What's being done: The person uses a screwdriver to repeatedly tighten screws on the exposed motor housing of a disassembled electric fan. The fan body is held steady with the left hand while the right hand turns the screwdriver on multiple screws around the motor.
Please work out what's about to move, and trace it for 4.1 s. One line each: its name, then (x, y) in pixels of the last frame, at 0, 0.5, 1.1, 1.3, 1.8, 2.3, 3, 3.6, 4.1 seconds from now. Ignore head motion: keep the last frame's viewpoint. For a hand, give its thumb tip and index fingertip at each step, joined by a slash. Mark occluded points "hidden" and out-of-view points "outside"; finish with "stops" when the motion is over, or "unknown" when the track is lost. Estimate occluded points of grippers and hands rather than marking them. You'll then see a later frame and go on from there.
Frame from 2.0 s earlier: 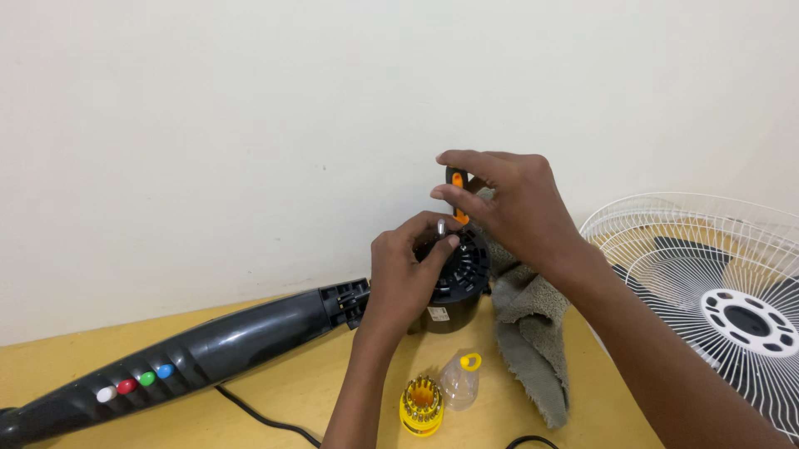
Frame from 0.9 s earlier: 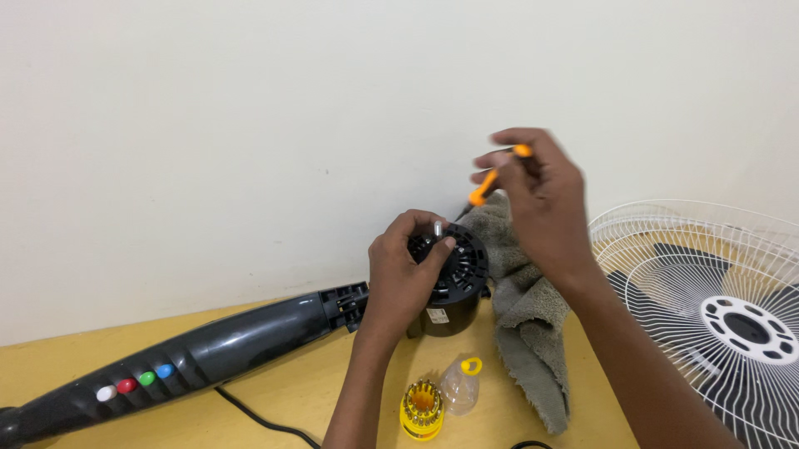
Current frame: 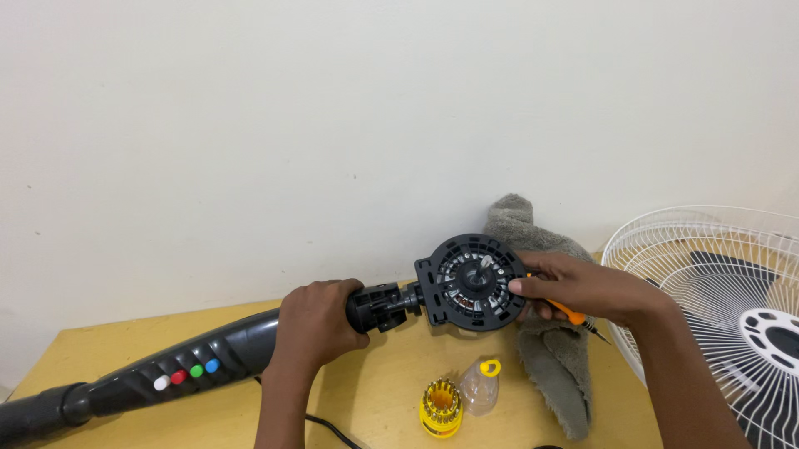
orange and black screwdriver: (564, 311) (562, 315) (561, 314) (543, 266) (539, 258) (523, 257) (560, 233) (526, 240) (511, 246)
left hand: (358, 342)/(357, 300) (357, 333)/(359, 293) (356, 328)/(367, 284) (359, 328)/(370, 282) (359, 325)/(369, 284) (359, 328)/(371, 281) (358, 328)/(371, 284) (357, 327)/(373, 281) (360, 334)/(376, 283)
right hand: (507, 284)/(500, 277) (501, 292)/(500, 264) (495, 299)/(497, 263) (499, 277)/(507, 255) (506, 279)/(515, 260) (498, 286)/(522, 253) (561, 211)/(548, 187) (516, 237)/(512, 226) (488, 254)/(489, 217)

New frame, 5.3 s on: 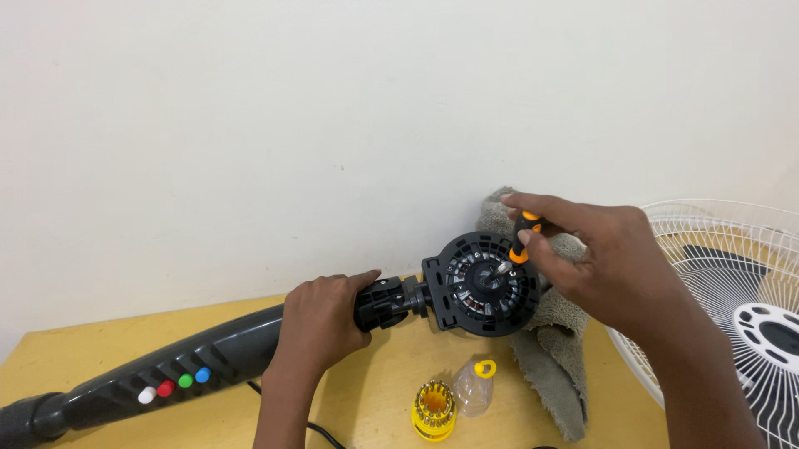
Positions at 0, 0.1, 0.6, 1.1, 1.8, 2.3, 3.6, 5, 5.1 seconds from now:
orange and black screwdriver: (523, 239) (523, 241) (519, 234) (532, 231) (555, 258) (551, 222) (522, 224) stops
right hand: (522, 239)/(511, 195) (512, 246)/(524, 215) (502, 246)/(498, 182) (509, 232)/(523, 177) (512, 271)/(526, 269) (505, 259)/(522, 257) (521, 215)/(520, 190) (528, 214)/(533, 193) (524, 210)/(519, 193)

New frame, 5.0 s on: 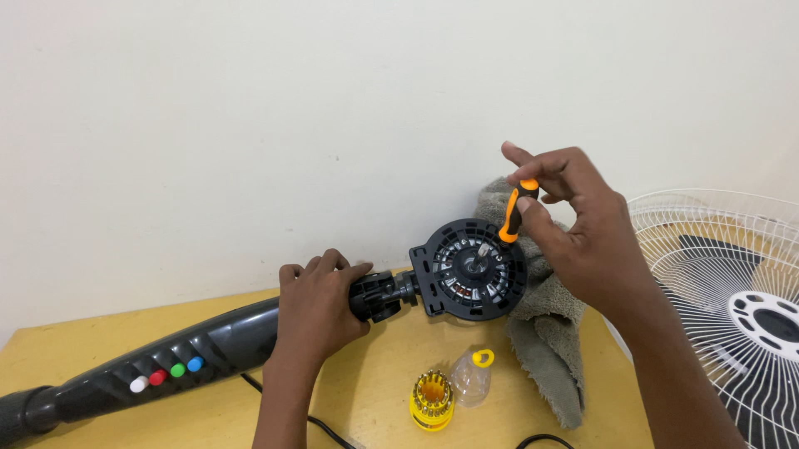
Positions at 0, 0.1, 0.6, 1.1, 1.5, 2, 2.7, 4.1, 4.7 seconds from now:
orange and black screwdriver: (514, 216) (514, 216) (516, 219) (514, 218) (508, 212) (546, 195) (539, 211) (542, 201) (538, 264)
right hand: (521, 207)/(526, 185) (517, 202)/(513, 185) (510, 211)/(503, 192) (501, 209)/(493, 182) (496, 218)/(502, 170) (512, 246)/(519, 247) (500, 262)/(517, 258) (500, 247)/(511, 240) (506, 228)/(515, 240)

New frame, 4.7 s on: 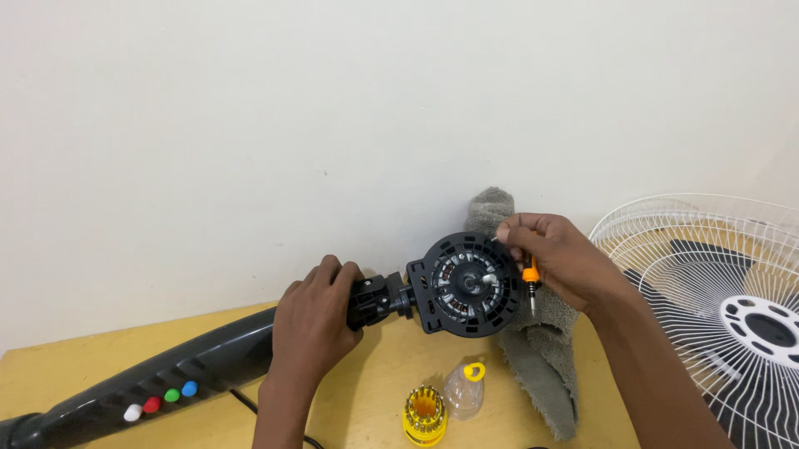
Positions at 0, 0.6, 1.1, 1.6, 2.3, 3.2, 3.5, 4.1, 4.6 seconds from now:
orange and black screwdriver: (531, 269) (536, 259) (538, 259) (538, 260) (545, 224) (563, 216) (562, 217) (513, 219) (480, 237)
black fan body with motor: (257, 344) (249, 333) (245, 329) (245, 329) (246, 330) (260, 338) stops
small metal screw: (494, 238) (502, 231) (504, 234) (505, 235) (536, 203) (528, 193) (527, 192) hidden hidden
left hand: (351, 323)/(354, 285) (344, 298)/(347, 267) (340, 297)/(343, 265) (340, 300)/(345, 260) (340, 300)/(351, 255) (360, 309)/(370, 263) (359, 307)/(372, 261) (363, 315)/(372, 265) (361, 316)/(372, 267)
right hand: (498, 234)/(508, 246) (504, 227)/(507, 235) (508, 228)/(511, 239) (506, 230)/(508, 240) (521, 201)/(523, 201) (532, 196)/(535, 200) (531, 196)/(535, 200) (481, 279)/(484, 264) (462, 288)/(461, 273)

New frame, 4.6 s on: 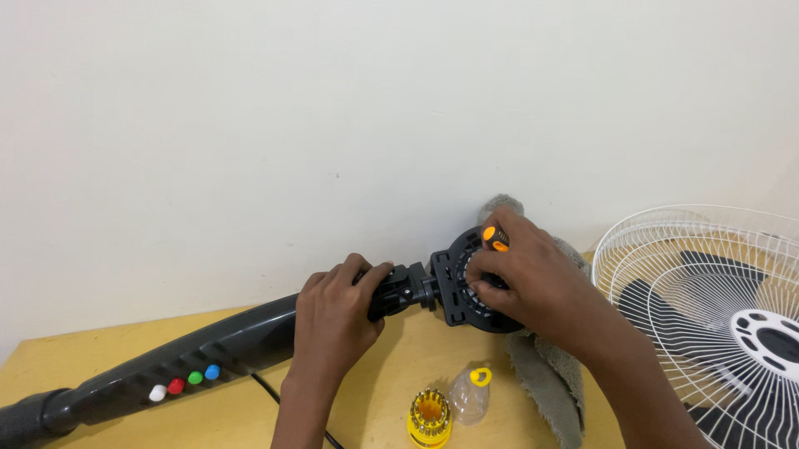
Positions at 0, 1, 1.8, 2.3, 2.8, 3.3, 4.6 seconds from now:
orange and black screwdriver: (496, 241) (511, 228) (484, 242) (479, 243) (476, 241) (480, 241) (492, 234)
right hand: (476, 290)/(475, 276) (464, 267)/(472, 251) (479, 247)/(482, 216) (467, 254)/(475, 219) (479, 247)/(464, 196) (477, 240)/(475, 197) (478, 236)/(495, 185)

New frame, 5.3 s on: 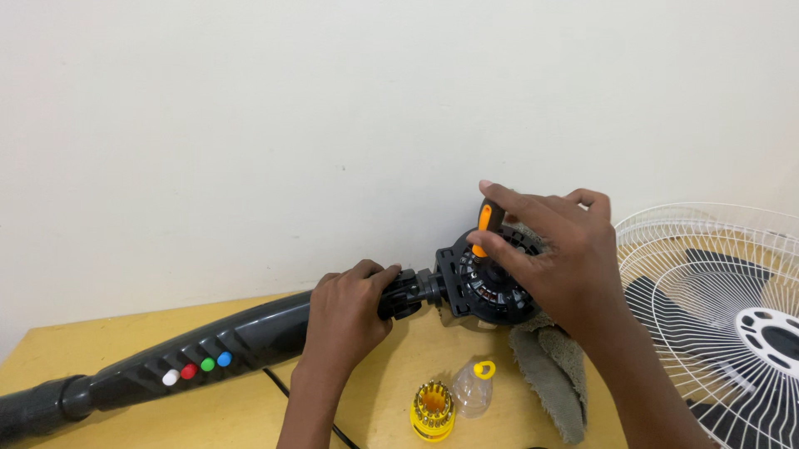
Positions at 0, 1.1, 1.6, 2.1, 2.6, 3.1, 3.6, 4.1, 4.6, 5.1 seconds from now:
orange and black screwdriver: (486, 231) (489, 232) (485, 238) (566, 244) (546, 255) (543, 256) (541, 255) (536, 255) (554, 220) (497, 249)
left hand: (378, 314)/(395, 272) (378, 311)/(395, 268) (379, 313)/(396, 269) (381, 310)/(394, 267) (377, 313)/(393, 268) (372, 309)/(395, 268) (377, 307)/(399, 266) (364, 300)/(424, 236) (357, 302)/(433, 245) (362, 302)/(434, 246)
right hand: (477, 246)/(491, 198) (475, 230)/(491, 202) (469, 246)/(484, 206) (547, 279)/(541, 223) (511, 320)/(519, 238) (509, 317)/(509, 226) (509, 318)/(514, 234) (503, 318)/(511, 229) (524, 265)/(527, 205) (496, 256)/(489, 225)

